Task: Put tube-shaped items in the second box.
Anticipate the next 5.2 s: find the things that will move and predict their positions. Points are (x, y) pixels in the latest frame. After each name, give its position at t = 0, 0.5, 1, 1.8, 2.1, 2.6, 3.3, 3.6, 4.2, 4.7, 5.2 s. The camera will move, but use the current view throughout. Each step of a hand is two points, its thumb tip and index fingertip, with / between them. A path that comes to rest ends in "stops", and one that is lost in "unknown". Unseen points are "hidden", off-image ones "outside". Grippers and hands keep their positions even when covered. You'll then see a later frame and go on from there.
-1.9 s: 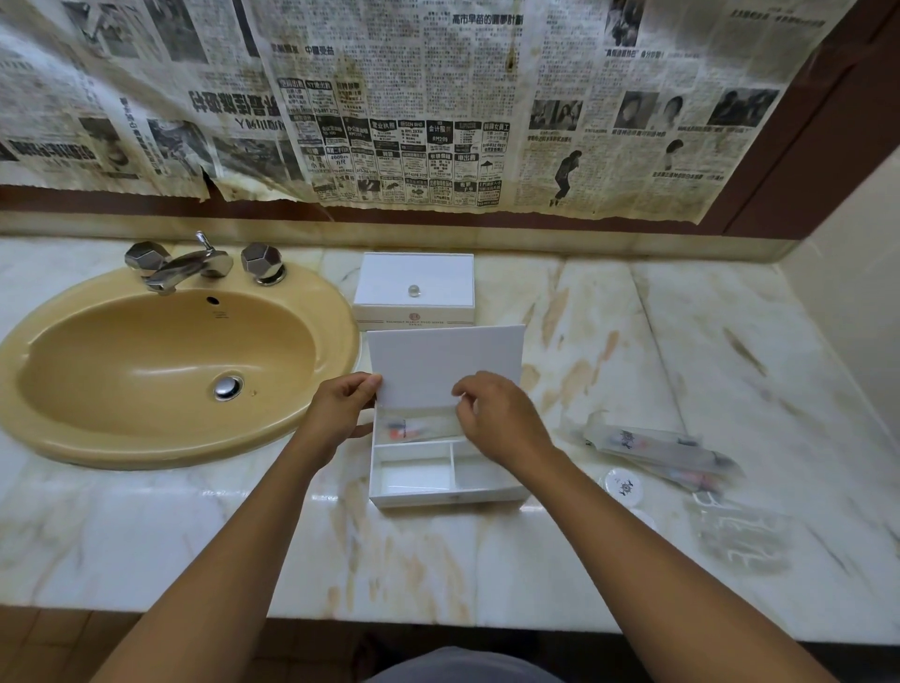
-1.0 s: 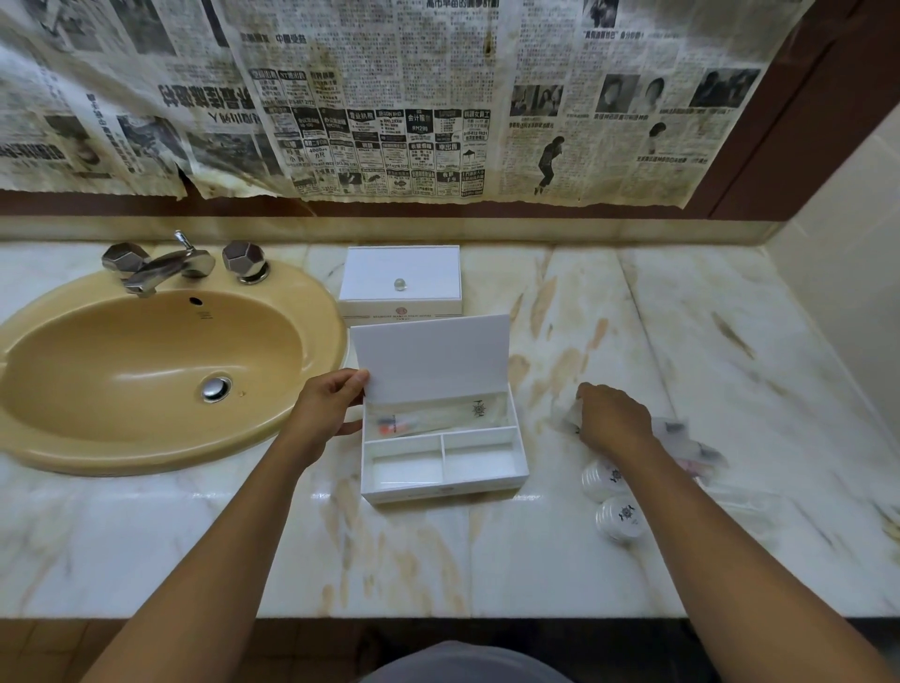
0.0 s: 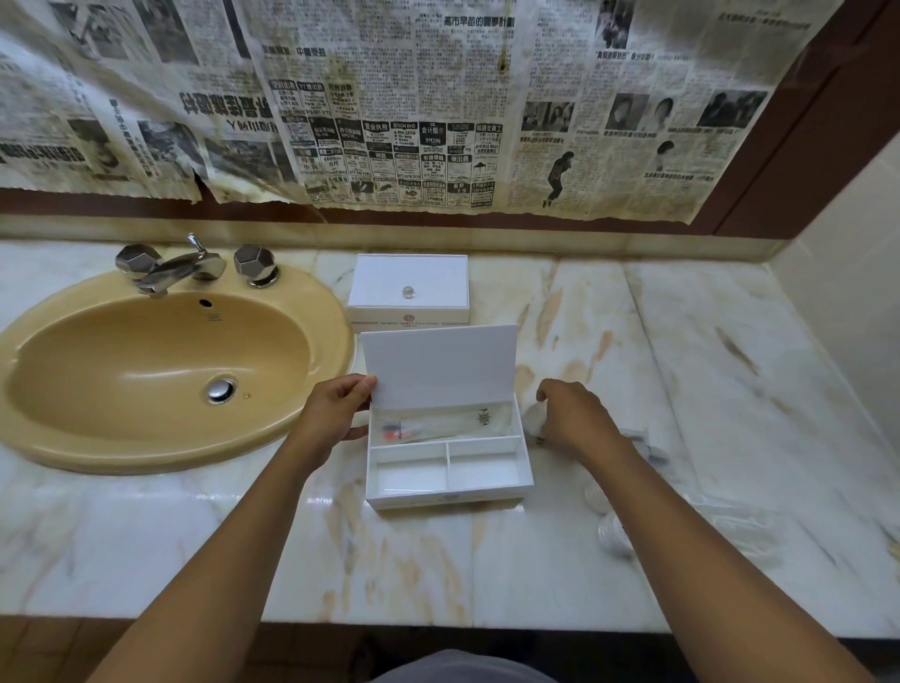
wrapped toothbrush packet: (541, 420) (517, 373) (411, 356) (392, 409) (404, 430) (450, 425) (436, 431) (436, 431) (436, 431) hidden hidden
wrapped toothbrush packet with pink tube: (640, 451) hidden hidden (524, 418) (524, 418) (524, 418) (497, 403) (485, 397) (414, 352) (488, 418) (488, 423)
wrapped toothbrush packet with red and dark tip: (624, 465) (608, 455) (582, 438) stops
right hand: (558, 422)/(546, 399) (538, 361)/(517, 351) (428, 343)/(407, 332) (401, 398)/(388, 388) (427, 424)/(417, 428) (387, 431)/(418, 458) (487, 382)/(486, 354) (506, 404)/(495, 379) (442, 343)/(417, 330) (410, 411)/(406, 402) (397, 421)/(400, 421)

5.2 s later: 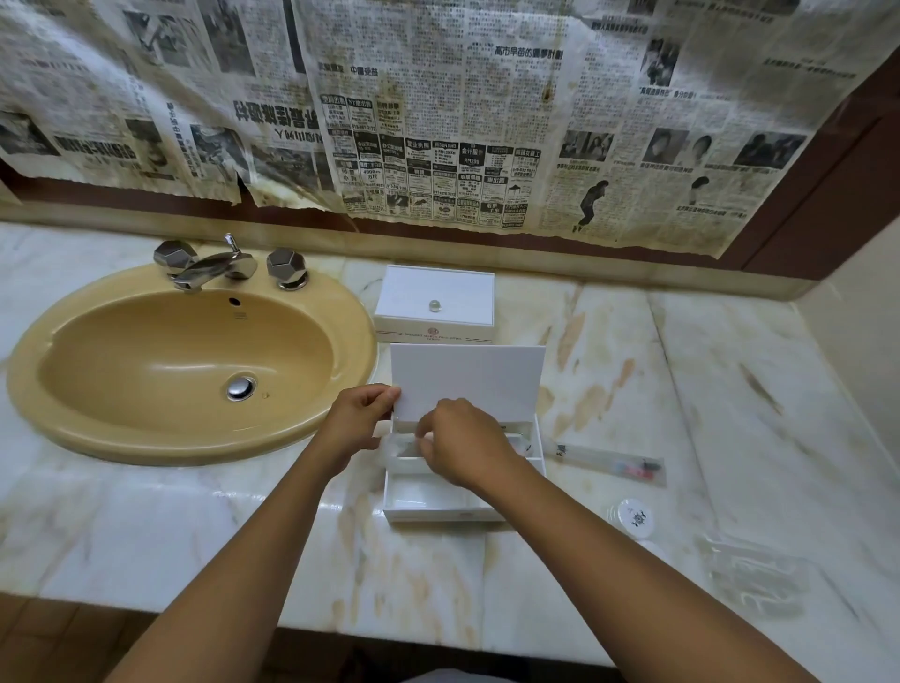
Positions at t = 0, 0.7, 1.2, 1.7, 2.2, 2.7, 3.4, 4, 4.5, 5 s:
wrapped toothbrush packet with pink tube: (509, 444) (498, 448) (519, 451) (487, 453) (487, 453) (487, 453) (487, 453) (487, 453) hidden hidden
wrapped toothbrush packet with red and dark tip: (605, 462) (605, 462) (605, 462) (605, 462) (642, 475) (562, 420) (486, 362) (490, 440) stops
right hand: (419, 434)/(421, 434) (392, 453)/(422, 447) (415, 432)/(432, 443) (551, 397)/(544, 408) (563, 455)/(551, 438) (581, 420)/(574, 412) (494, 334)/(484, 336) (430, 435)/(418, 429) (396, 448)/(417, 459) (402, 450)/(406, 446)

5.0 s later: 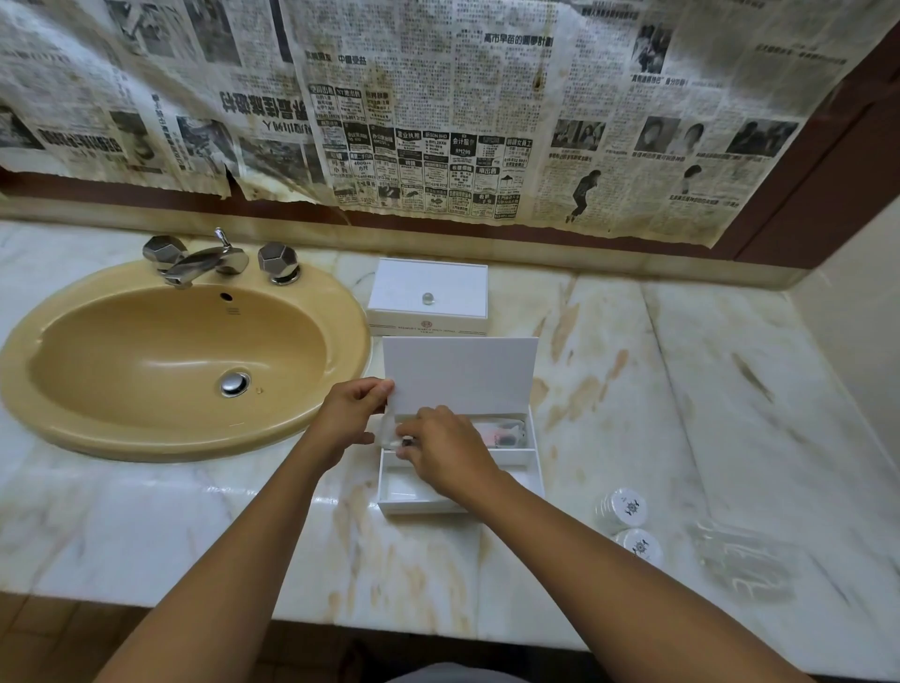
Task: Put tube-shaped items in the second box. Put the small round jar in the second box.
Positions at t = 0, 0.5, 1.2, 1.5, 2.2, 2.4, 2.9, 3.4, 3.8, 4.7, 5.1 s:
wrapped toothbrush packet with red and dark tip: (485, 432) (489, 431) (459, 434) stops
small round white jar: (629, 506) (629, 506) (629, 506) hidden hidden hidden (547, 446) (556, 441) stops
stack of small round white jars: (613, 511) (613, 511) (613, 511) hidden hidden hidden (547, 458) stops
stack of small round white jars: (637, 546) (637, 546) (637, 546) (637, 546) (637, 546) (637, 546) (637, 546) (637, 546) (600, 518) (557, 486) (563, 486)
right hand: (396, 443)/(400, 438) (418, 435)/(420, 441) (437, 416)/(437, 422) (557, 402)/(558, 386) (603, 512)/(600, 483) (584, 500)/(587, 476) (526, 460)/(537, 438) (560, 495)/(594, 450) (594, 563)/(605, 512) (548, 495)/(547, 471) (562, 458)/(558, 423)

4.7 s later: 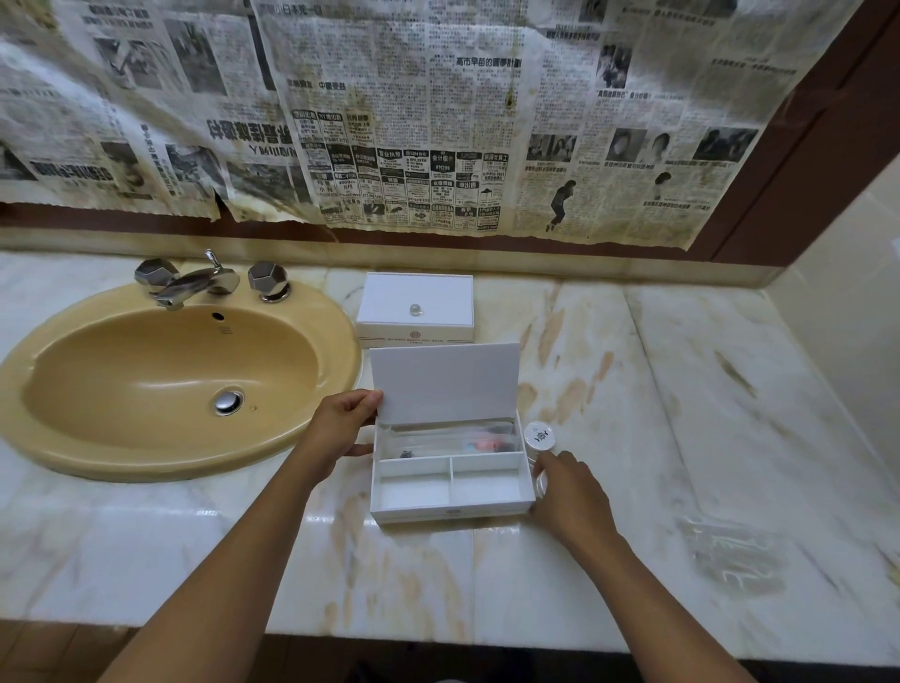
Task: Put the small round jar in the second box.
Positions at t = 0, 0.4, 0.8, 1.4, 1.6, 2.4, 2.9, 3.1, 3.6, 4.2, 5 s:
small round white jar: (540, 435) (540, 435) (533, 428) (516, 397) (439, 437) (409, 469) (393, 486) (387, 493) (394, 498) stops
small round white jar: hidden hidden hidden hidden (537, 438) (537, 438) (537, 438) (537, 438) (535, 436) (533, 434) (475, 399)
right hand: (538, 496)/(537, 473) (550, 458)/(545, 425) (534, 441)/(531, 405) (498, 412)/(513, 384) (432, 449)/(447, 437) (383, 495)/(402, 468) (381, 482)/(402, 469) (383, 478)/(403, 479) (511, 394)/(506, 392) (534, 448)/(530, 420) (453, 406)/(475, 392)

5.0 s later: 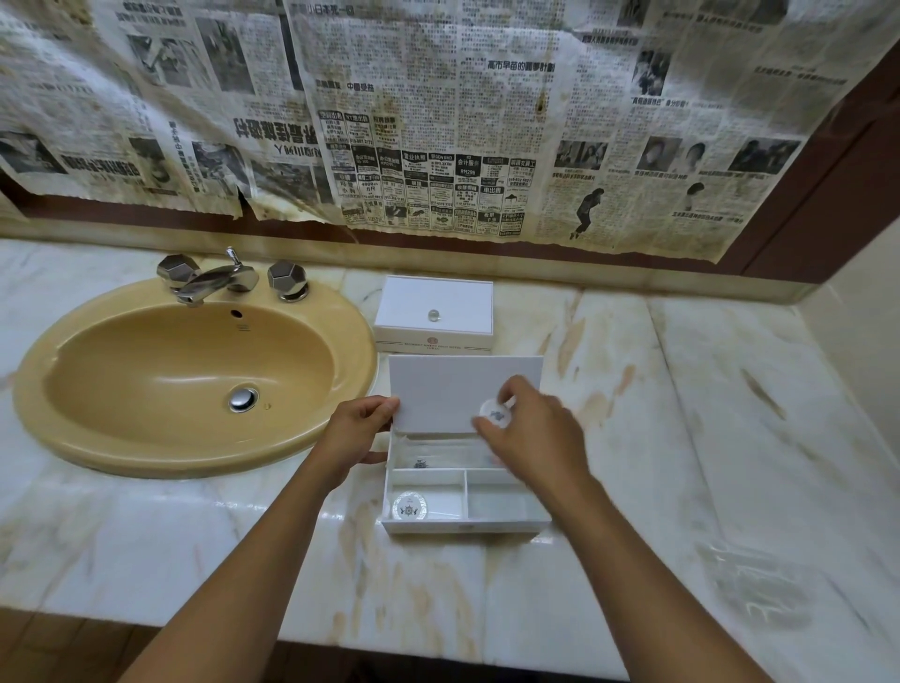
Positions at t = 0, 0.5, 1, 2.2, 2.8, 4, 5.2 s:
small round white jar: (495, 413) hidden hidden hidden (400, 504) (408, 502) (408, 502)
small round white jar: hidden (555, 458) (555, 458) (555, 458) (555, 458) hidden (427, 471)
right hand: (472, 418)/(495, 405) (417, 490)/(423, 477) (435, 494)/(428, 473) (424, 482)/(414, 465) (416, 482)/(414, 472) (559, 450)/(549, 420) (417, 474)/(438, 469)

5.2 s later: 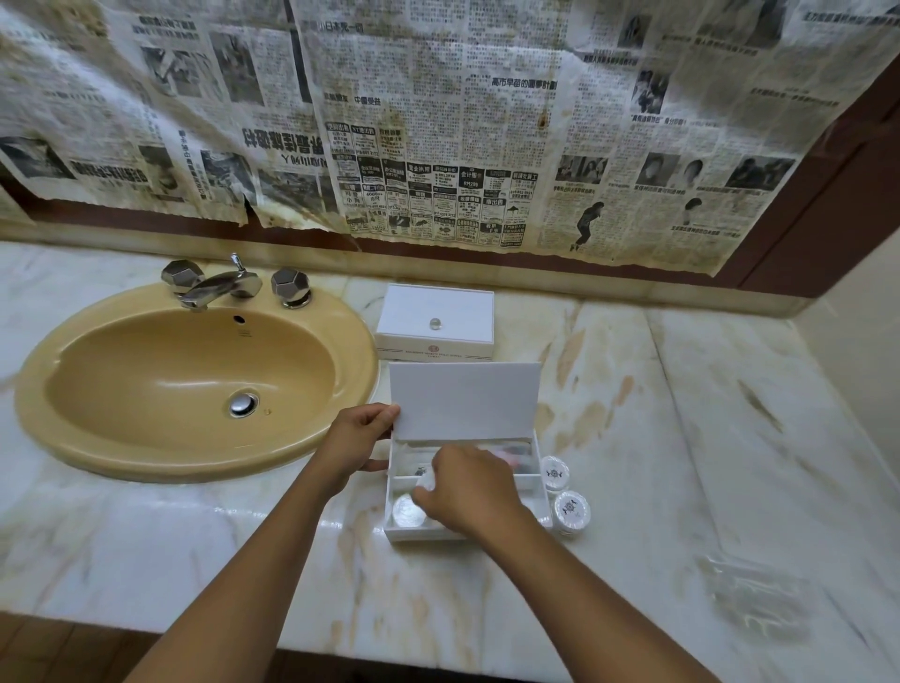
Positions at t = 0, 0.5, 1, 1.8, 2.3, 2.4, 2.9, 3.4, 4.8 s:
small round white jar: (427, 479) (414, 492) (403, 504) (410, 509) (410, 509) (410, 509) (410, 509) hidden hidden
small round white jar: (554, 472) (554, 472) (554, 472) (551, 466) (549, 463) (549, 463) (524, 412) (408, 500) (409, 508)
right hand: (417, 482)/(438, 477) (403, 497)/(421, 483) (404, 491)/(420, 490) (548, 415)/(542, 408) (549, 477)/(547, 448) (550, 473)/(549, 445) (513, 411)/(534, 398) (403, 494)/(421, 487) (549, 427)/(544, 421)

